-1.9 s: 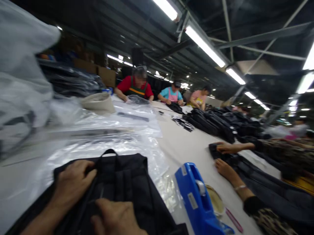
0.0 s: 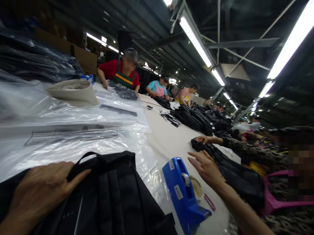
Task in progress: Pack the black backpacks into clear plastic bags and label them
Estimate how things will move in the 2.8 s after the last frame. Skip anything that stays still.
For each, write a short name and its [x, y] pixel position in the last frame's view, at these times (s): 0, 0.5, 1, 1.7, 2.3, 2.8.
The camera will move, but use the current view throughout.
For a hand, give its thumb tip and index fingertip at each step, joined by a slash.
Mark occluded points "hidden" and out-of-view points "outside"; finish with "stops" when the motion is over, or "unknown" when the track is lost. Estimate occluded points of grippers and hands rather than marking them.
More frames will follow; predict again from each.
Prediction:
black backpack: [101, 199] [99, 193] [98, 186] [96, 187] [99, 184] [97, 186]
clear plastic bag: [74, 147] [74, 147] [69, 154] [68, 156] [66, 149] [81, 140]
right hand: [182, 155]/[179, 150] [199, 177]/[196, 176] [110, 161]/[102, 150] [105, 161]/[101, 150] [111, 128]/[114, 133] [112, 120]/[114, 128]

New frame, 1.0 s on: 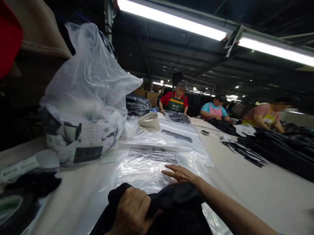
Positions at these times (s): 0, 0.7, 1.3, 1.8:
clear plastic bag: [150, 171] [147, 171] [150, 167] [159, 162]
left hand: [159, 206]/[149, 207] [158, 205]/[149, 204] [159, 194]/[148, 195] [151, 163]/[153, 163]
right hand: [169, 186]/[163, 172] [164, 185]/[161, 171] [172, 152]/[173, 158] [174, 146]/[174, 153]

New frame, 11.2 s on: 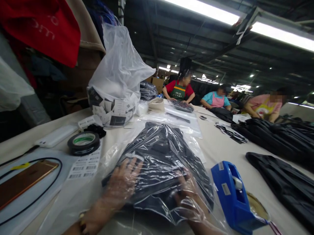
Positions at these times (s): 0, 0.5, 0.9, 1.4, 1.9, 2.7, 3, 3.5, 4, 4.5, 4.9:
black backpack: [159, 168] [159, 172] [159, 174] [160, 182] [162, 182] [162, 182] [162, 182] [161, 174] [161, 175] [162, 177] [165, 177]
clear plastic bag: [158, 171] [158, 174] [158, 178] [158, 193] [163, 196] [163, 196] [163, 196] [162, 187] [162, 182] [165, 183] [166, 182]
left hand: [130, 176]/[141, 164] [135, 177]/[141, 165] [137, 185]/[140, 170] [122, 201]/[128, 182] [96, 230]/[108, 220] [65, 226]/[81, 217] outside outside/[181, 234] outside/[178, 234] outside [183, 227]/[178, 234]
right hand: [177, 187]/[176, 171] [189, 192]/[191, 172] [178, 206]/[182, 183] [196, 226]/[198, 203] unknown

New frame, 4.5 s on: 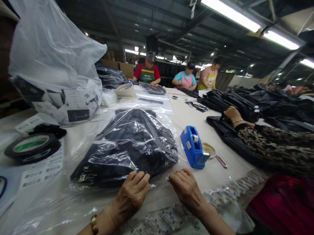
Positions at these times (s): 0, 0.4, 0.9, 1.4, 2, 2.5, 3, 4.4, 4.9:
left hand: [147, 186]/[150, 187] [152, 178]/[149, 184] [150, 174]/[147, 178] [151, 173]/[147, 178] [151, 172]/[147, 178] [150, 172]/[147, 178] [150, 174]/[147, 178] [131, 194]/[131, 190] [73, 195]/[65, 205]
right hand: [172, 180]/[171, 183] [171, 170]/[176, 175] [182, 162]/[187, 167] [210, 152]/[209, 153] [205, 146]/[204, 151] [206, 165]/[205, 168] [177, 188]/[178, 196] [159, 178]/[155, 170] [161, 177]/[156, 169]

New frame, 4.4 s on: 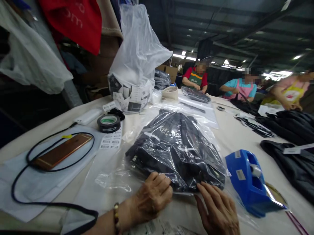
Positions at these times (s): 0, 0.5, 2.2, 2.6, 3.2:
black backpack: [177, 151] [178, 152] hidden hidden [170, 152]
left hand: [170, 196]/[171, 192] [129, 170]/[122, 174] unknown
right hand: [201, 196]/[199, 186] [202, 196]/[199, 185] [295, 228]/[287, 227] [276, 220]/[272, 222] [149, 186]/[155, 194]

